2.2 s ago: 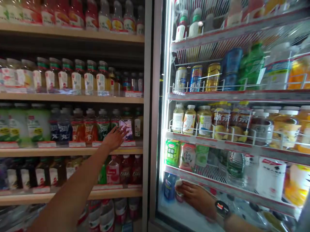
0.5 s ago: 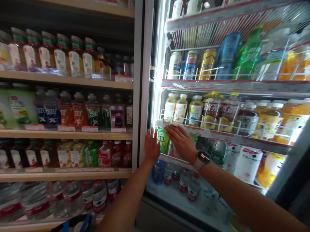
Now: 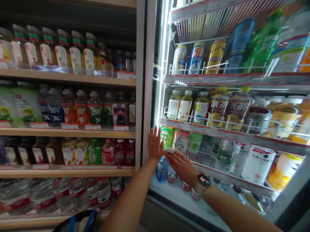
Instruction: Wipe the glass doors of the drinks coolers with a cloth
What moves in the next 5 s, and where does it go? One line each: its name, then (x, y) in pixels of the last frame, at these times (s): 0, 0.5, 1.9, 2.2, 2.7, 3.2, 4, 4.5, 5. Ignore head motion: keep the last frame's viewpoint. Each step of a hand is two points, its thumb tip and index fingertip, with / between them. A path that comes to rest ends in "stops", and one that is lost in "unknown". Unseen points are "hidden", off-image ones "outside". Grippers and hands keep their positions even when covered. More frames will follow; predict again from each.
light grey wiping cloth: (170, 153) (197, 157) (207, 180) (240, 173) (260, 179) (229, 175) (210, 180) (296, 190) (210, 178)
left hand: (162, 141)/(159, 130) (163, 140)/(160, 129) (198, 163)/(198, 151) stops
right hand: (175, 164)/(164, 157) (201, 168)/(190, 161) (208, 187)/(198, 178) (238, 183)/(234, 169) (248, 183)/(253, 171) (231, 186)/(222, 173) (214, 189)/(204, 178) (282, 195)/(297, 181) (212, 186)/(203, 175)

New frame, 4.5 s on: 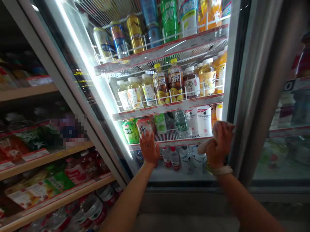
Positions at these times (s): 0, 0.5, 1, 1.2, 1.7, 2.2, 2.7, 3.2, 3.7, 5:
light grey wiping cloth: (218, 132) (168, 151) (213, 130) (215, 130) (173, 148) (202, 127) (174, 142) (183, 121) (167, 154) (212, 117)
right hand: (213, 140)/(216, 126) (172, 157)/(162, 152) (209, 138)/(207, 125) (209, 138)/(210, 124) (176, 154)/(168, 150) (200, 135)/(196, 124) (175, 149)/(167, 147) (184, 130)/(174, 122) (168, 161)/(163, 160) (207, 127)/(200, 118)

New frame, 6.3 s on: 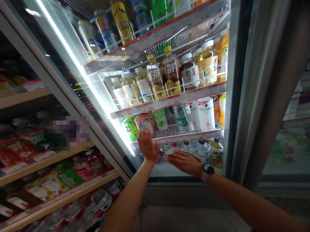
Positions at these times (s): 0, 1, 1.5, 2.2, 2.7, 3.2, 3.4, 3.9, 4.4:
light grey wiping cloth: (170, 155) (169, 152) (210, 113) (188, 128) (194, 127) (179, 132) (223, 107) (165, 149) (208, 116)
right hand: (173, 162)/(166, 161) (172, 159)/(164, 159) (204, 125)/(198, 113) (188, 136)/(179, 132) (192, 137)/(182, 130) (182, 140)/(173, 136) (215, 118)/(208, 103) (166, 153)/(157, 151) (208, 124)/(199, 114)

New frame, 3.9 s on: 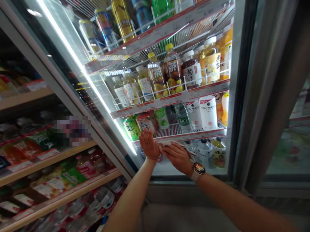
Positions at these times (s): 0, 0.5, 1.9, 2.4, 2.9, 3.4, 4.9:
light grey wiping cloth: (167, 148) (211, 115) (201, 119) (171, 146) (230, 113) (171, 151) (177, 138)
right hand: (168, 152)/(159, 150) (211, 123)/(202, 112) (196, 128)/(192, 117) (174, 152)/(165, 150) (219, 120)/(228, 104) (174, 158)/(165, 156) (181, 145)/(170, 142)

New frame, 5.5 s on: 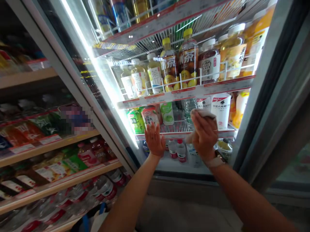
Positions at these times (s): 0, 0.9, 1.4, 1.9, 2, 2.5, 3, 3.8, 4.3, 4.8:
light grey wiping cloth: (201, 120) (242, 112) (190, 149) (255, 110) (250, 109) (190, 154) (234, 119) (191, 144) (207, 115) (169, 147)
left hand: (162, 136)/(157, 125) (166, 136)/(158, 124) (178, 148)/(177, 139) (177, 148)/(177, 140) (177, 148)/(177, 140) (177, 149)/(177, 140) (177, 149)/(177, 140) (177, 148)/(177, 140) (163, 145)/(160, 136) (158, 143)/(152, 134)
right hand: (199, 128)/(193, 116) (235, 123)/(232, 108) (193, 156)/(183, 154) (242, 121)/(252, 102) (239, 121)/(253, 101) (195, 159)/(185, 157) (227, 129)/(221, 116) (193, 156)/(184, 153) (204, 125)/(197, 110) (170, 154)/(161, 152)

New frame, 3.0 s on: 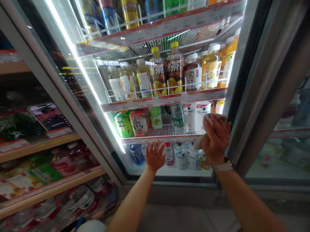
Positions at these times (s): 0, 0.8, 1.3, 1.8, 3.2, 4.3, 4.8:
light grey wiping cloth: (212, 125) (177, 148) (189, 121) (155, 152) (165, 137) (188, 125) (159, 142)
left hand: (164, 153)/(163, 144) (164, 153)/(163, 144) (150, 149)/(147, 140) (145, 147)/(139, 139) stops
right hand: (207, 133)/(201, 122) (178, 159)/(170, 157) (187, 130)/(181, 116) (157, 158)/(148, 157) (168, 144)/(157, 136) (184, 134)/(179, 121) (162, 151)/(150, 145)

